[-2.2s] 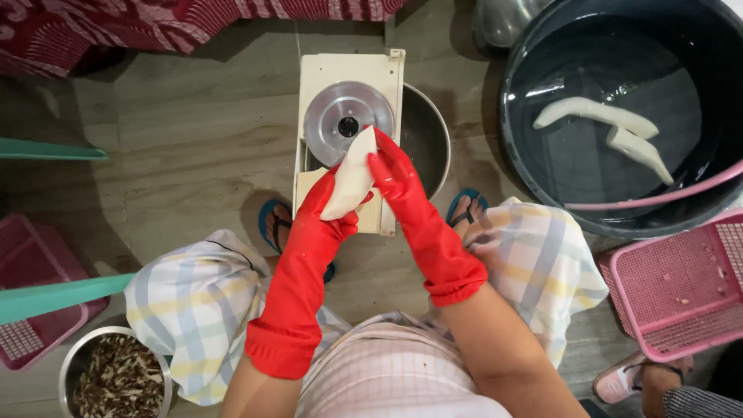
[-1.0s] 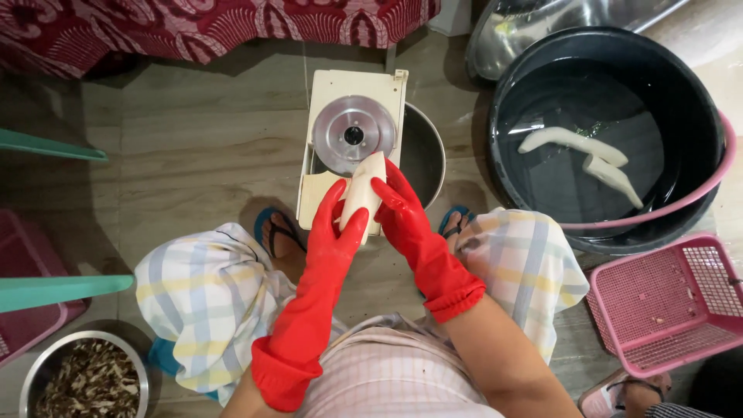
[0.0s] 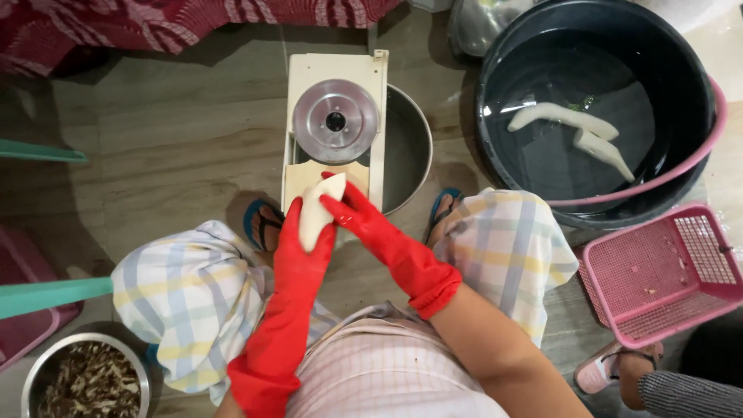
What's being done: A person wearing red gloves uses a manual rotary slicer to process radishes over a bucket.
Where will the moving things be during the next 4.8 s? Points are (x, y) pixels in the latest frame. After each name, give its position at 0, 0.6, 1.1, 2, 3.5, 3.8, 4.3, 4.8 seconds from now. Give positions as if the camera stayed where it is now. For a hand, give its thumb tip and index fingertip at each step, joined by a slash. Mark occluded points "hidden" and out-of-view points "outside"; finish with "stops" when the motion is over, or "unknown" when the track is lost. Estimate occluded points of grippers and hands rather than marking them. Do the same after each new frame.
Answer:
peeled white radish piece: (318, 209) (334, 201) (314, 165) (307, 163) (316, 129) (317, 124) stops
cream slicer with round metal blade: (334, 137) (334, 137) (334, 137) (312, 143) (316, 112) stops
left hand: (338, 229)/(298, 200) (330, 213)/(315, 189) (328, 188)/(295, 160) (321, 184)/(284, 153) (324, 149)/(293, 120) (325, 143)/(296, 117) stops
right hand: (325, 200)/(328, 174) (341, 178)/(343, 157) (384, 165)/(402, 146) (371, 135)/(377, 125) (386, 137)/(385, 138) (382, 148)/(387, 130) (397, 129)/(402, 125) (390, 144)/(403, 127)

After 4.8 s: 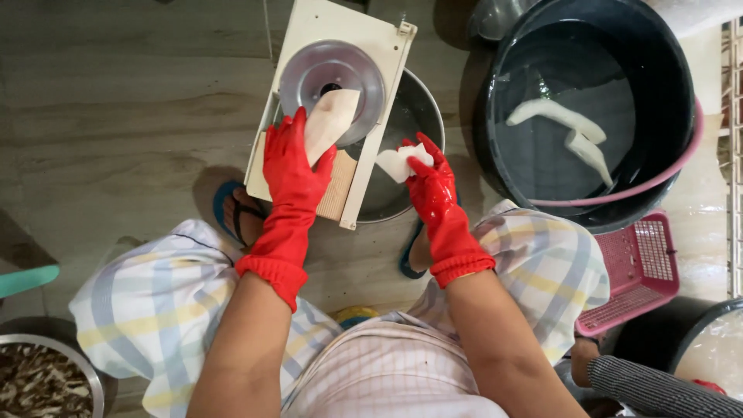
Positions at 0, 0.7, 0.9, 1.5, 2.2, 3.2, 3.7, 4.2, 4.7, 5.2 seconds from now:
peeled white radish piece: (329, 123) (329, 124) (328, 124) (328, 123) (317, 117) (343, 200) (361, 127) (348, 148) (354, 159) (356, 168)
cream slicer with round metal blade: (329, 109) (328, 109) (327, 109) (328, 110) (338, 116) (355, 130) (364, 127) stops
left hand: (335, 145)/(303, 112) (336, 147)/(305, 114) (336, 146)/(303, 114) (336, 147)/(304, 114) (328, 139)/(300, 115) (352, 225)/(343, 186) (365, 148)/(356, 109) (356, 172)/(348, 132) (360, 182)/(353, 143) (364, 188)/(357, 149)
right hand: (408, 155)/(421, 134) (416, 154)/(429, 147) (429, 152)/(426, 146) (451, 152)/(423, 133) (339, 165)/(380, 136) (375, 136)/(410, 121) (379, 134)/(414, 118) stops

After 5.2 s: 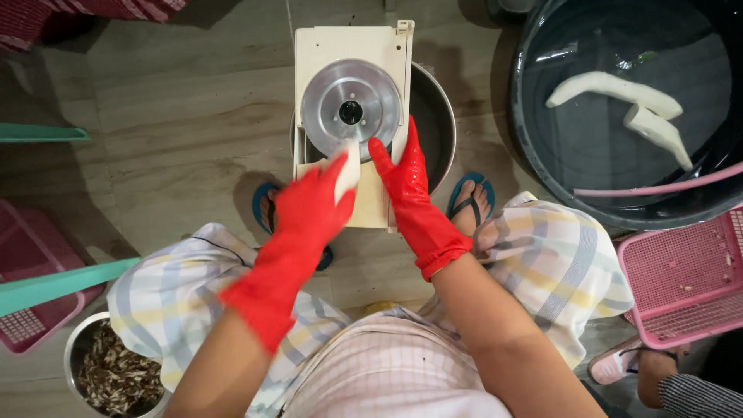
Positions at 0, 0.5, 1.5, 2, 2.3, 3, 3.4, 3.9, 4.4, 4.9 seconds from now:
peeled white radish piece: (347, 172) (346, 181) (344, 199) (346, 202) (351, 134) (346, 199) (348, 146) (352, 131) (348, 125) (348, 126)
left hand: (355, 191)/(348, 153) (352, 200)/(345, 165) (348, 222)/(343, 185) (349, 223)/(345, 185) (359, 155)/(351, 116) (351, 220)/(345, 183) (359, 165)/(349, 124) (361, 152)/(350, 113) (355, 144)/(344, 109) (355, 144)/(342, 108)

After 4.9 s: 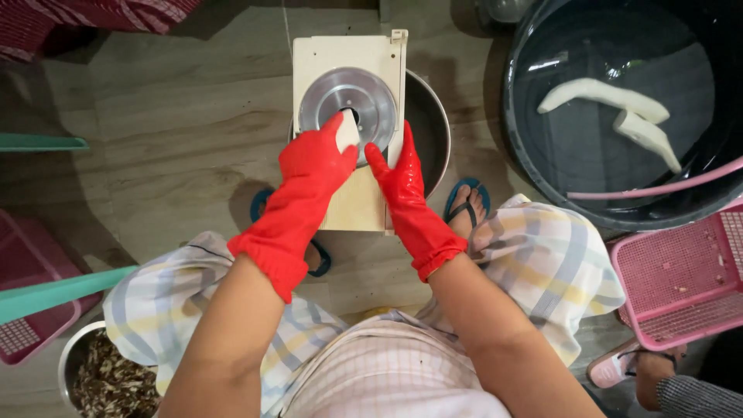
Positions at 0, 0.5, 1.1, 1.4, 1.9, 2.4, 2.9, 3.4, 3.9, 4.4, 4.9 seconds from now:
peeled white radish piece: (347, 131) (348, 131) (335, 170) (343, 200) (348, 198) (349, 186) (347, 183) (347, 180) (347, 175) (350, 165) (348, 156)
left hand: (354, 148)/(342, 114) (357, 149)/(346, 114) (327, 182)/(321, 155) (349, 221)/(340, 196) (354, 217)/(346, 190) (353, 201)/(346, 172) (352, 196)/(341, 164) (349, 185)/(339, 156) (354, 190)/(340, 156) (354, 179)/(345, 150) (353, 168)/(343, 139)

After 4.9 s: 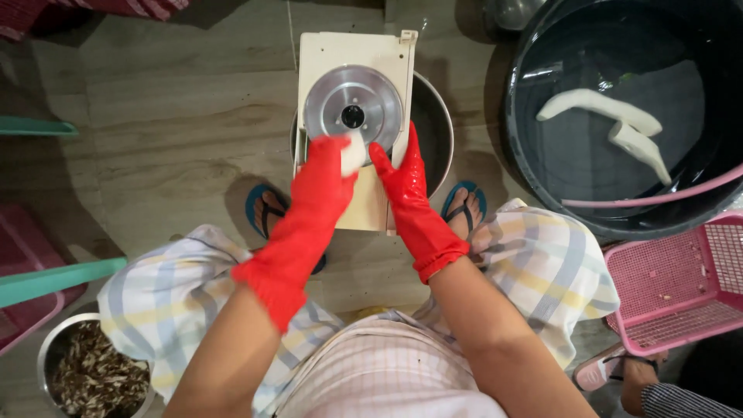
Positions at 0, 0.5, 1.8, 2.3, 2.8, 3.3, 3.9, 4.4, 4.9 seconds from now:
peeled white radish piece: (352, 153) (354, 144) (349, 183) (348, 185) (348, 189) (346, 193) (349, 173) stops
left hand: (355, 165)/(347, 136) (355, 160)/(350, 132) (353, 196)/(347, 169) (353, 198)/(345, 172) (352, 205)/(346, 180) (348, 210)/(340, 183) (354, 185)/(344, 159) stops

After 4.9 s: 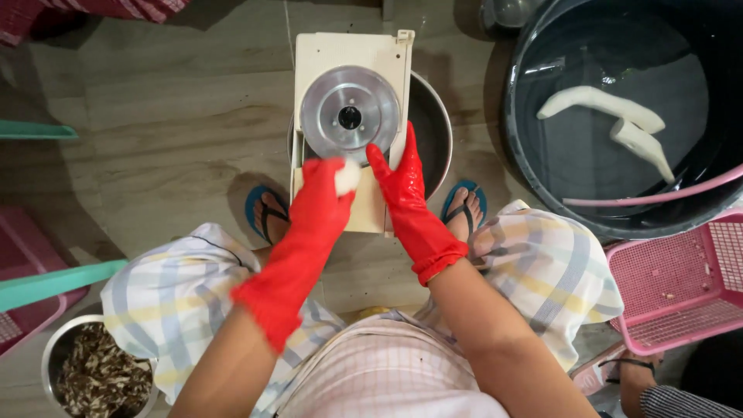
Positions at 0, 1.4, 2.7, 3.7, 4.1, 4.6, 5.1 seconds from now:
peeled white radish piece: (346, 178) (347, 176) (353, 141) (355, 143) (347, 180) stops
left hand: (351, 191)/(344, 164) (352, 192)/(343, 164) (360, 156)/(345, 129) (362, 158)/(347, 130) (354, 195)/(342, 168) (358, 194)/(343, 168) (351, 196)/(343, 166)

